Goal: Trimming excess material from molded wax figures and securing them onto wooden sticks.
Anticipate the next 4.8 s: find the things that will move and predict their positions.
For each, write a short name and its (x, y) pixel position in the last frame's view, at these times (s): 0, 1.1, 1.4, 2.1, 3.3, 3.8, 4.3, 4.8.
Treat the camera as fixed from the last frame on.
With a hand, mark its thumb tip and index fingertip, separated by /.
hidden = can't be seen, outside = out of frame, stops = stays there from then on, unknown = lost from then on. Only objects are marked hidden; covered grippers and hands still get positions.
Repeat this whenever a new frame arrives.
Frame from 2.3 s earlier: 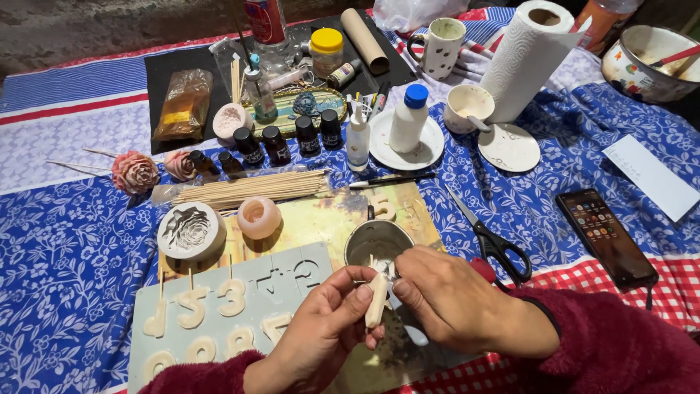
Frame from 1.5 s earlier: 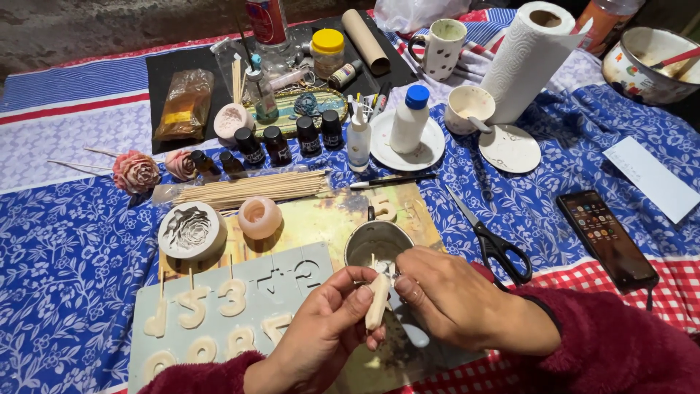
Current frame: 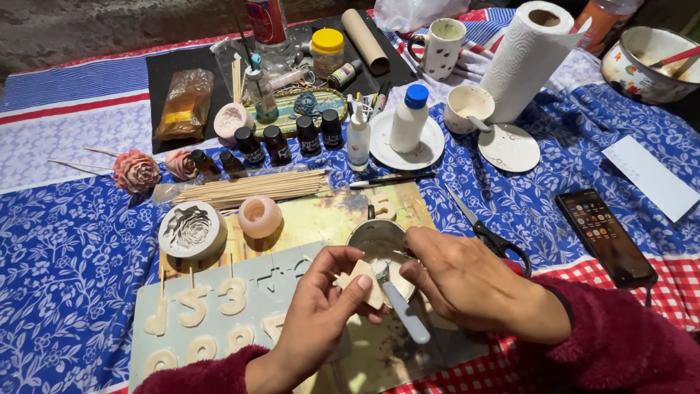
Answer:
cream wax number 4 on a wooden stick: (364, 285) (370, 274) (371, 275) (374, 282) (378, 287) (382, 296) (373, 283) (372, 276)
small metal trimming blade: (402, 255) (389, 284) (389, 285) (388, 286) (392, 284) (392, 271) (389, 271) (393, 267)
left hand: (365, 279)/(365, 257) (354, 274)/(363, 256) (354, 272)/(367, 255) (359, 276)/(374, 265) (363, 283)/(378, 270) (367, 290)/(381, 278) (365, 285)/(370, 260) (363, 279)/(368, 253)
right hand: (401, 272)/(420, 258) (395, 300)/(404, 289) (396, 305)/(405, 290) (389, 298)/(398, 289) (394, 292)/(399, 284) (394, 278)/(406, 277) (397, 267)/(412, 271) (399, 259)/(413, 284)

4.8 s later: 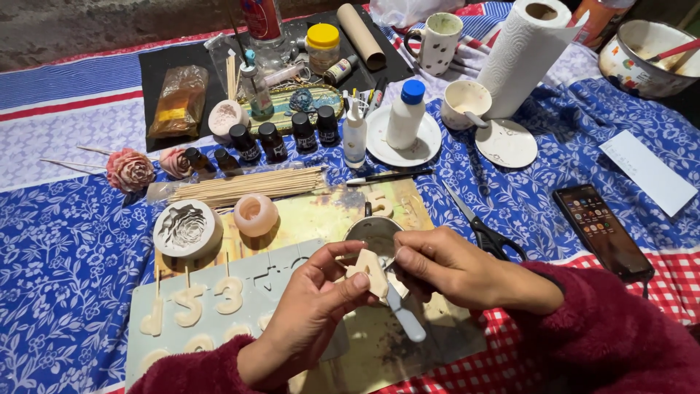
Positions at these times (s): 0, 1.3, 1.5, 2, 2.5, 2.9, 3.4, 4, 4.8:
cream wax number 4 on a wooden stick: (370, 273) (369, 254) (369, 252) (372, 257) (368, 250) stops
small metal trimming blade: (390, 263) (383, 262) (383, 262) (383, 261) hidden hidden hidden hidden (396, 241)
left hand: (361, 276)/(366, 249) (360, 255)/(368, 233) (360, 253)/(366, 233) (363, 256)/(370, 235) (359, 253)/(365, 230) (359, 256)/(364, 232) (363, 261)/(366, 236) (362, 260)/(364, 233) (361, 265)/(356, 220)
right hand: (396, 255)/(410, 280) (383, 254)/(402, 257) (382, 262)/(398, 266) (384, 253)/(400, 261) (383, 262)/(399, 268) (386, 261)/(403, 249) (384, 269)/(404, 244) (392, 256)/(389, 249) (404, 248)/(401, 242)

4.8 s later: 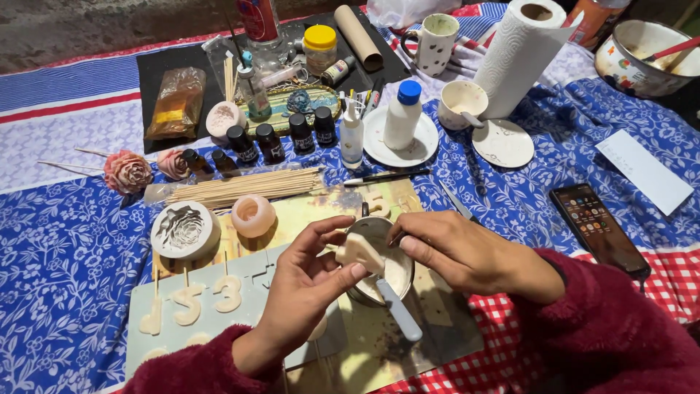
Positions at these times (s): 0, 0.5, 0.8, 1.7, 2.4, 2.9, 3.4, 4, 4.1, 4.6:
small metal trimming blade: (393, 241) (391, 252) (392, 267) (389, 264) (388, 263) (388, 262) (386, 266) stops
left hand: (358, 265)/(353, 220) (350, 259)/(353, 237) (351, 259)/(357, 245) (357, 262)/(369, 257) stops
right hand: (400, 248)/(398, 242) (398, 260)/(403, 259) (397, 268)/(412, 267) (394, 262)/(402, 271) (393, 260)/(399, 267) (392, 259)/(401, 268) (392, 261)/(400, 269) stops

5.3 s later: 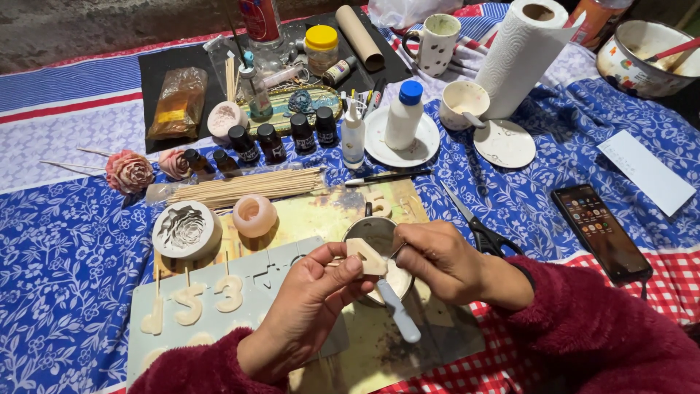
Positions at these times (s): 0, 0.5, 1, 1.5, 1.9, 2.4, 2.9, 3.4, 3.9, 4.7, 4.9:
cream wax number 4 on a wooden stick: (365, 257) (365, 258) (362, 251) (374, 255) (371, 261) (371, 263) (371, 263) (370, 260) (370, 268) (375, 275) (373, 275)
small metal trimming blade: (396, 253) hidden hidden hidden hidden (391, 250) (387, 250) (392, 247) (392, 261) stops
left hand: (354, 259)/(363, 253) (352, 262)/(355, 251) (350, 262)/(345, 244) (350, 262)/(352, 244) (365, 277)/(367, 250) (357, 269)/(366, 253) (359, 268)/(366, 254) (357, 266)/(367, 251) (354, 271)/(363, 264) (360, 279)/(368, 272) (359, 278)/(368, 272)
right hand: (397, 259)/(405, 262) (397, 261)/(389, 256) (396, 257)/(384, 237) (397, 239)/(387, 233) (402, 238)/(391, 232) (398, 250)/(411, 261) (393, 249)/(408, 261) (396, 246)/(408, 258) (403, 267)/(402, 264) (391, 280)/(398, 269) (392, 276)/(402, 270)

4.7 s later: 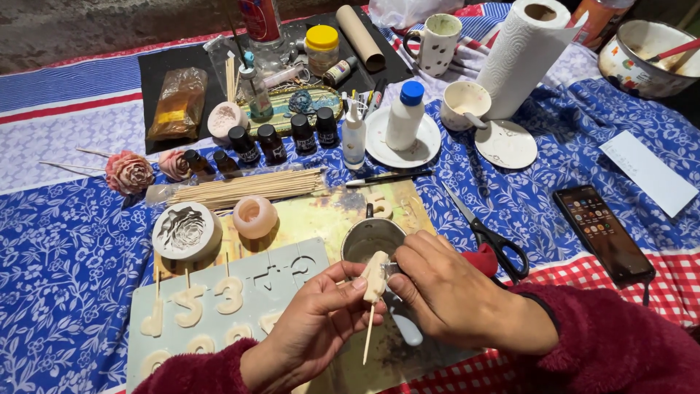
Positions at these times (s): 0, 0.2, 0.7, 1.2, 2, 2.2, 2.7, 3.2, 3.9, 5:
right hand: (391, 281)/(398, 269) (392, 277)/(403, 271) (392, 273)/(405, 266) (392, 283)/(400, 276) (395, 282)/(406, 276) (392, 293)/(395, 284) (397, 273)/(406, 283) (398, 265)/(413, 290) (399, 254)/(409, 279) (401, 249)/(410, 273)

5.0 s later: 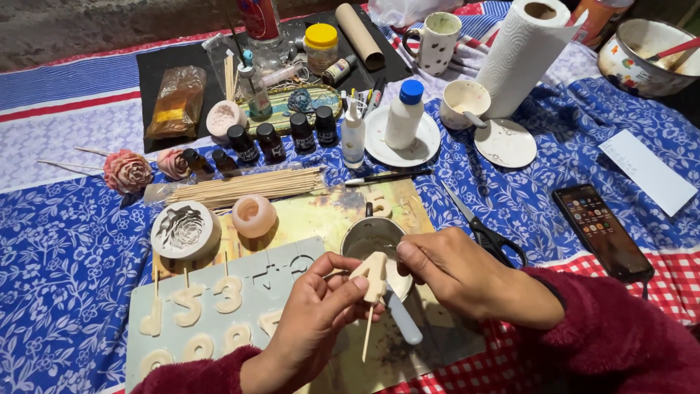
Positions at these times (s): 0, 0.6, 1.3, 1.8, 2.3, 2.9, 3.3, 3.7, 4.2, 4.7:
small metal trimming blade: (395, 259) (388, 265) (387, 265) (393, 251) (394, 274) (387, 286) (387, 286) (389, 276) (387, 286) (388, 274)
left hand: (361, 279)/(364, 270) (367, 286)/(360, 266) (368, 285)/(361, 270) (348, 264)/(353, 262) (354, 270)/(368, 261) (359, 274)/(372, 266) stops
right hand: (402, 247)/(411, 270) (398, 254)/(409, 280) (396, 255)/(410, 277) (402, 247)/(411, 269) (403, 287)/(416, 288) (390, 305)/(397, 293) (389, 304)/(398, 290) (393, 290)/(405, 285) (390, 301)/(399, 292) (389, 289)/(402, 284)

